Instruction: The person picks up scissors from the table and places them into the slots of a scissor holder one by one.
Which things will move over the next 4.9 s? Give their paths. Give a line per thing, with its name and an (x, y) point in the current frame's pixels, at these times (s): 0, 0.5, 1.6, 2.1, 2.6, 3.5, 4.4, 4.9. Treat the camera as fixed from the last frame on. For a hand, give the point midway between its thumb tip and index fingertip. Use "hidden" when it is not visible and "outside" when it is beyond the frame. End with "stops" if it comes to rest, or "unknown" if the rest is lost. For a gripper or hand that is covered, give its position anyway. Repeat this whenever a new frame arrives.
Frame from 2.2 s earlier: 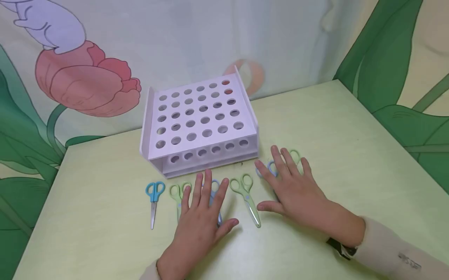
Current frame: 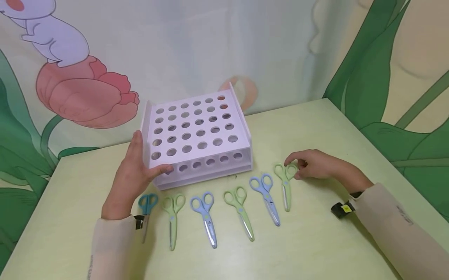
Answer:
light green scissors: (286, 184) (284, 180) (288, 164) (267, 156) (241, 116) (231, 131) (232, 138) (232, 138)
right hand: (285, 169) (289, 169) (292, 143) (276, 134) (255, 100) (236, 120) (234, 130) (253, 118)

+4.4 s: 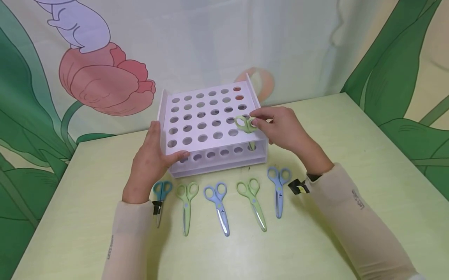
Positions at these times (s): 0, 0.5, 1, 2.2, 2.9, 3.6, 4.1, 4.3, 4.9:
light blue scissors: (279, 188) (279, 188) (279, 188) (277, 188) (283, 171) (257, 141) (224, 114) (218, 114) (218, 122)
right hand: (250, 122) (270, 111) (285, 146) (282, 177) (286, 153) (264, 124) (236, 101) (227, 102) (222, 110)

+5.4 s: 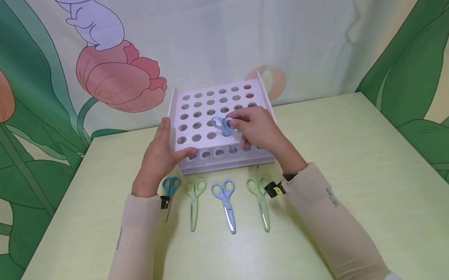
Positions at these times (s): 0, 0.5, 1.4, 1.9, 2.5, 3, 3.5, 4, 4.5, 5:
right hand: (227, 124) (228, 126) (254, 106) (270, 132) (264, 167) (259, 180) (261, 187) (266, 188) (265, 178) (263, 174)

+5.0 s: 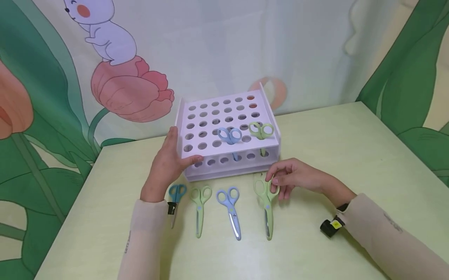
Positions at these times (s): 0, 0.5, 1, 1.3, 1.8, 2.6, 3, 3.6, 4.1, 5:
light green scissors: (267, 203) (266, 197) (252, 180) (241, 163) (220, 143) (208, 125) (208, 125) (202, 133) (202, 141) (203, 144)
right hand: (267, 180) (264, 174) (255, 160) (245, 150) (225, 125) (215, 119) (214, 120) (208, 127) (204, 135) (205, 132)

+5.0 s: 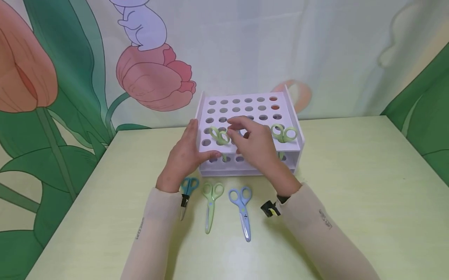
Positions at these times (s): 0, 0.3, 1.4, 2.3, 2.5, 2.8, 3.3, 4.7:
light blue scissors: (243, 209) (243, 209) (243, 209) (243, 213) (241, 213) (241, 205) (242, 189) (266, 145)
right hand: (227, 129) (231, 133) (245, 184) (247, 199) (248, 200) (249, 193) (246, 172) (268, 126)

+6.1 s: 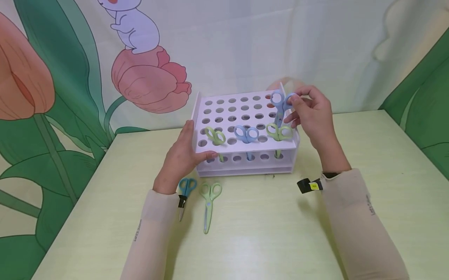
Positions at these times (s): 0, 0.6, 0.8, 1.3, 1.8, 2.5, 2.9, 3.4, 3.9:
light blue scissors: (281, 111) (277, 120) stops
right hand: (286, 100) (278, 110) (278, 114) (279, 115) (280, 105) (242, 145) (224, 168) (219, 178) (216, 184)

